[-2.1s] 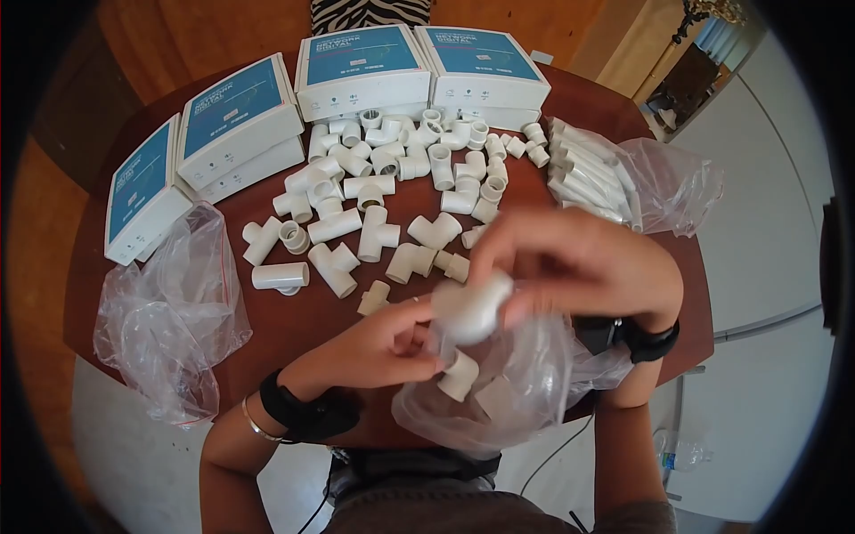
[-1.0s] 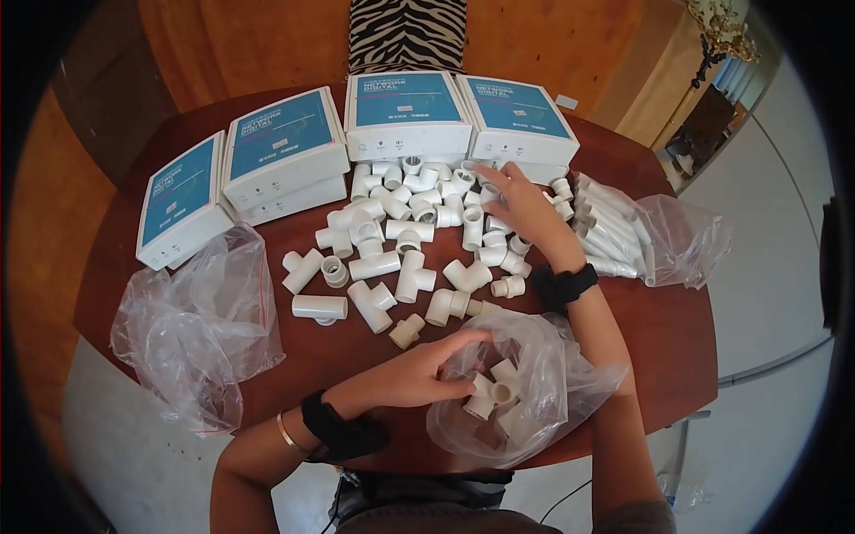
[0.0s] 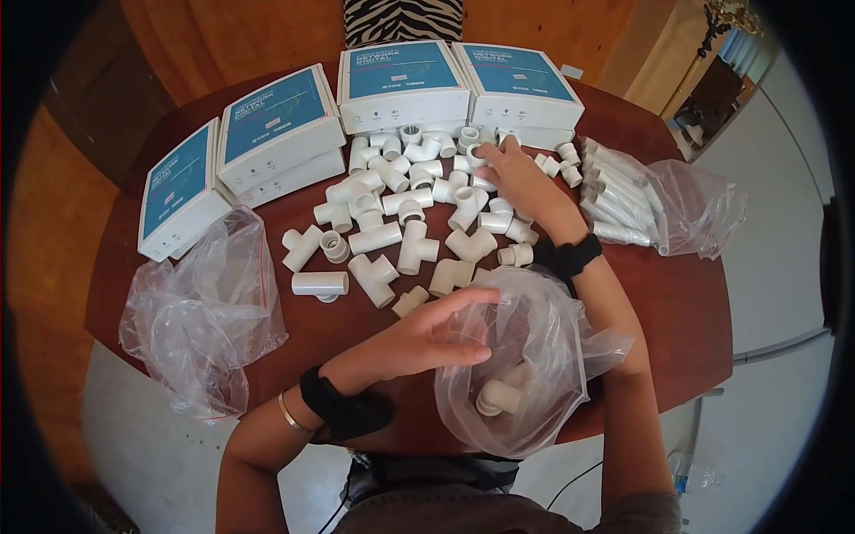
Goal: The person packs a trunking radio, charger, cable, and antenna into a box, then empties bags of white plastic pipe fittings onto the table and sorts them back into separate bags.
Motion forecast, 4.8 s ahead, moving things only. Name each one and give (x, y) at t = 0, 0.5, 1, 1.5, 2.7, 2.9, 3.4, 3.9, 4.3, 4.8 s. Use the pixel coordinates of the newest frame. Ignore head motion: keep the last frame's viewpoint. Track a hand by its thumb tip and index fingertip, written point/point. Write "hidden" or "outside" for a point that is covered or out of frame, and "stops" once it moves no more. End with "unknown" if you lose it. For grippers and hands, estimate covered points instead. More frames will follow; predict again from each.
clear plastic bag of elbow fittings: (518, 362) (516, 390) (486, 387) (493, 373) (496, 350) (493, 392) (498, 369) stops
white threaded elbow fitting: (478, 159) (496, 351) (461, 361) (464, 362) (465, 369) (466, 371) (472, 366) stops
pair of white elbow fittings: hidden (508, 191) (508, 191) (508, 191) (508, 191) (508, 191) (508, 191) (498, 176) (459, 190) (457, 195)
left hand: (487, 353)/(498, 303) (452, 281)/(497, 296) (452, 288)/(486, 278) (465, 353)/(482, 303) (464, 360)/(484, 316) (454, 360)/(477, 321) (472, 357)/(486, 319) (478, 351)/(486, 320) stops
right hand: (482, 172)/(480, 157) (528, 331)/(501, 325) (494, 363)/(464, 353) (532, 366)/(504, 349) (476, 402)/(465, 393) (475, 326)/(456, 318) (519, 190)/(510, 175) (497, 171)/(512, 167) (468, 181)/(480, 190) (462, 195)/(466, 199)

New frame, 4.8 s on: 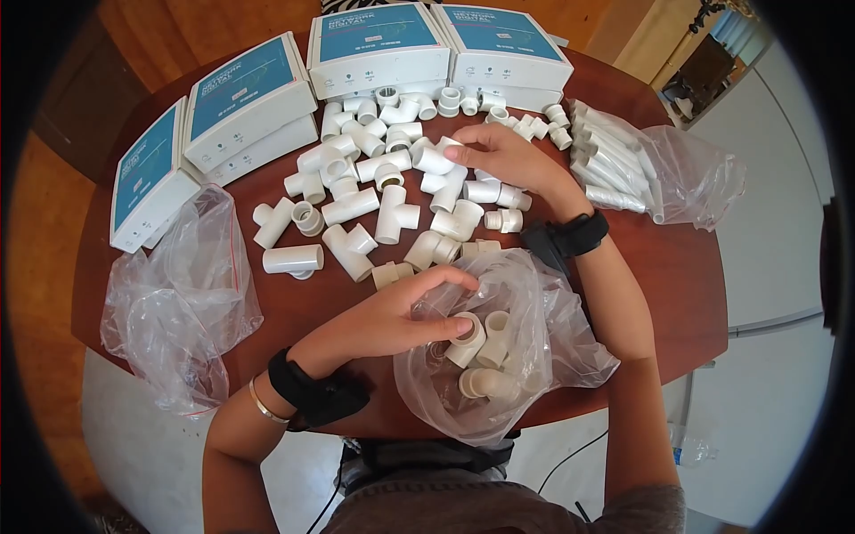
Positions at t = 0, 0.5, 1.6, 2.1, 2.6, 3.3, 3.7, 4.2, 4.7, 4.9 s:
clear plastic bag of elbow fittings: (492, 347) (484, 367) (488, 354) (469, 361) (477, 321) (495, 315) (504, 313) (508, 317) (524, 319) (527, 311)
pair of white elbow fittings: (438, 156) (474, 349) (477, 293) (477, 293) (477, 293) (477, 293) (477, 293) (477, 293) hidden hidden
white threaded elbow fitting: (482, 190) (482, 190) (456, 264) (435, 324) (435, 324) (435, 324) (435, 324) (435, 324) hidden hidden
handful of white elbow fittings: hidden hidden hidden (402, 131) (402, 131) (402, 131) (413, 129) (424, 134) (544, 285) (529, 261)
left hand: (471, 326)/(476, 291) (436, 246)/(477, 265) (451, 294)/(469, 273) (442, 269)/(458, 257) (420, 289)/(428, 235) (412, 156)/(404, 98) (413, 162)/(429, 117) (413, 156)/(432, 126) (514, 307)/(550, 281) (513, 287)/(535, 242)
right hand: (444, 156)/(448, 161) (496, 348)/(492, 330) (493, 230)/(484, 220) (486, 329)/(482, 306) (512, 253)/(521, 236) (543, 252)/(519, 251) (543, 252)/(521, 252) (543, 253)/(523, 256) (582, 228)/(572, 235) (597, 221)/(581, 229)

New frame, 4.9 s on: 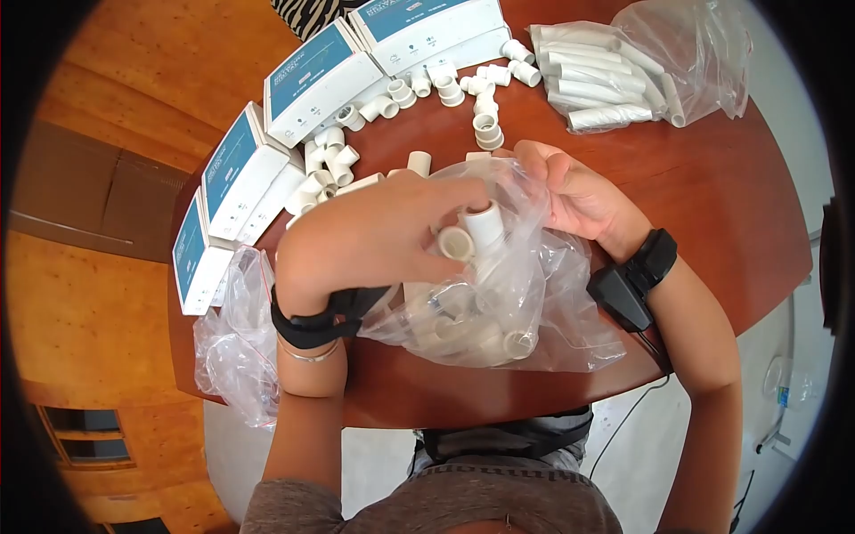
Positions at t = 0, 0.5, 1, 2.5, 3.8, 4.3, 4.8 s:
clear plastic bag of elbow fittings: (484, 291) (471, 273) (471, 274) (470, 274) (512, 271) (511, 284) (507, 281)
handful of white elbow fittings: (472, 235) (452, 252) (452, 252) (452, 252) hidden hidden hidden
handful of white elbow fittings: (329, 142) (329, 142) (342, 140) (368, 121) (473, 248) (475, 269) (475, 269)
left hand: (451, 271)/(474, 211) (323, 117)/(327, 110) (339, 127)/(347, 116) (388, 150)/(380, 117) (443, 332)/(462, 236) (278, 188)/(277, 168) (305, 209)/(307, 179)
right hand: (542, 158)/(533, 174) (545, 160)/(529, 183) (547, 160)/(523, 181) (540, 163)/(523, 183) (604, 155)/(571, 170) (624, 162)/(630, 205) (590, 180)/(608, 196)

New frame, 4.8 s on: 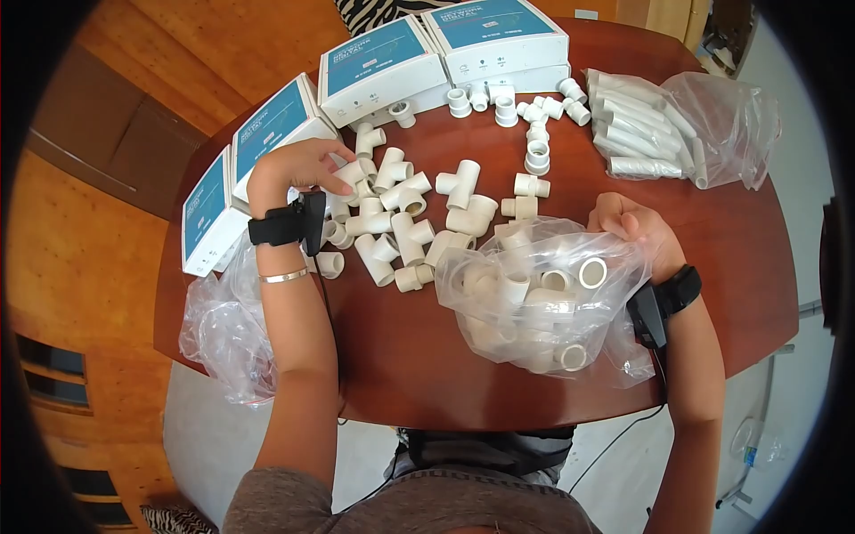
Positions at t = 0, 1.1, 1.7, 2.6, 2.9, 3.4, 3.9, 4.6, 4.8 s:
clear plastic bag of elbow fittings: (544, 296) (540, 297) (539, 297) (539, 298) (539, 298) (540, 298) (556, 308) (570, 283) (561, 280)
handful of white elbow fittings: (351, 176) (358, 175) (362, 168) (354, 144) (359, 151) (381, 131) (562, 260) (563, 267) (533, 251)
white plastic tee fitting: (369, 139) (409, 136) stops
left hand: (346, 191)/(351, 162) (373, 143)/(375, 114) (354, 208)/(372, 164) (353, 162)/(359, 146) (360, 182)/(359, 159) (392, 155)/(380, 132) (555, 284)/(561, 243) (493, 334)/(558, 262) (486, 291)/(539, 205)
right hand: (636, 221)/(639, 237) (616, 212)/(631, 242) (617, 214)/(632, 241) (612, 216)/(631, 242) (609, 214)/(628, 240) (616, 216)/(631, 242) (632, 187)/(628, 224) (673, 161)/(648, 199) (643, 143)/(630, 187)

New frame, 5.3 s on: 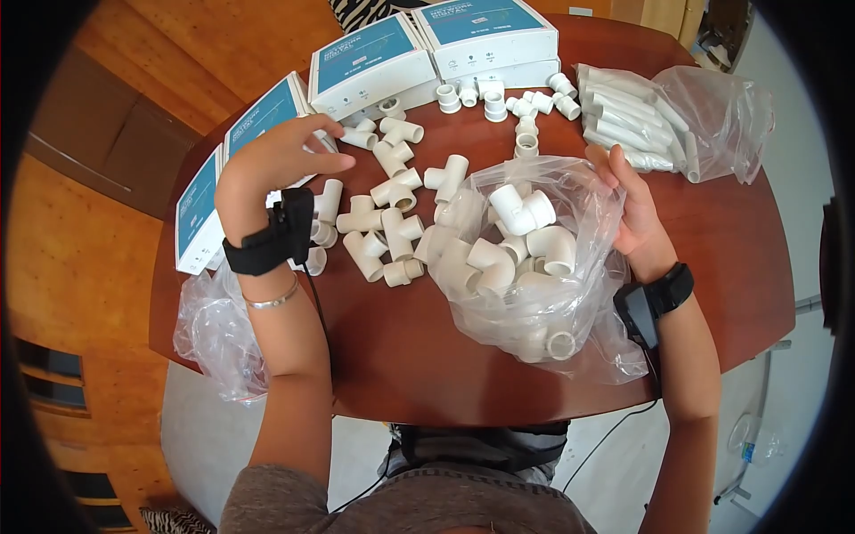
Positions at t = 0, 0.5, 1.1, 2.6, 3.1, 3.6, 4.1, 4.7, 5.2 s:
clear plastic bag of elbow fittings: (534, 270) (533, 274) (533, 272) (536, 273) (583, 282) (671, 305) (739, 277) (703, 257) (654, 235)
white plastic tee fitting: (329, 200) (329, 200) (333, 196) (366, 176) stops
left hand: (346, 166)/(339, 141) (341, 190)/(340, 165) (348, 168)/(345, 153) (272, 91)/(279, 72) (510, 215)/(503, 193) (702, 154)/(702, 160) (396, 5)/outside (156, 171)/(171, 147) (91, 215)/(102, 179)
right hand: (612, 142)/(609, 184) (610, 143)/(613, 188) (601, 140)/(615, 189) (591, 138)/(612, 177) (667, 168)/(696, 183) (635, 345)/(722, 160) unknown

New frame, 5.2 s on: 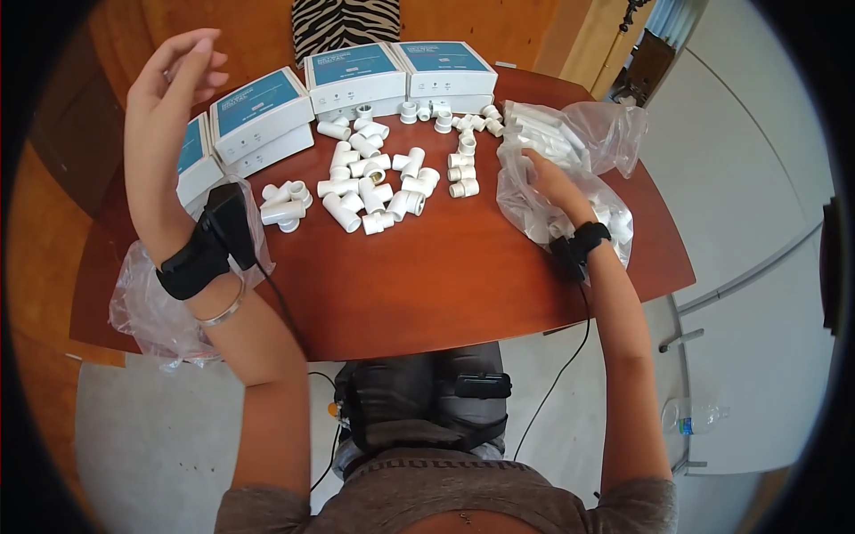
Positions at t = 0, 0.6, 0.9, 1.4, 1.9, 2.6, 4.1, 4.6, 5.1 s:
clear plastic bag of elbow fittings: (561, 203) (558, 216) (562, 209) (560, 195) (541, 189) stops
white plastic tee fitting: (371, 129) (371, 129) (371, 129) (371, 129) (371, 129) (371, 129) (395, 131) stops
left hand: (203, 44)/(216, 33) (308, 261)/(303, 262) (341, 149)/(338, 149) (433, 104)/(427, 107) (342, 80)/(333, 87) (375, 107)/(360, 111) (399, 110)/(386, 119) stops
right hand: (525, 185)/(520, 154) (511, 186)/(505, 161) (511, 187)/(504, 165) (518, 176)/(518, 159) (523, 173)/(540, 174) (524, 167)/(549, 175) unknown

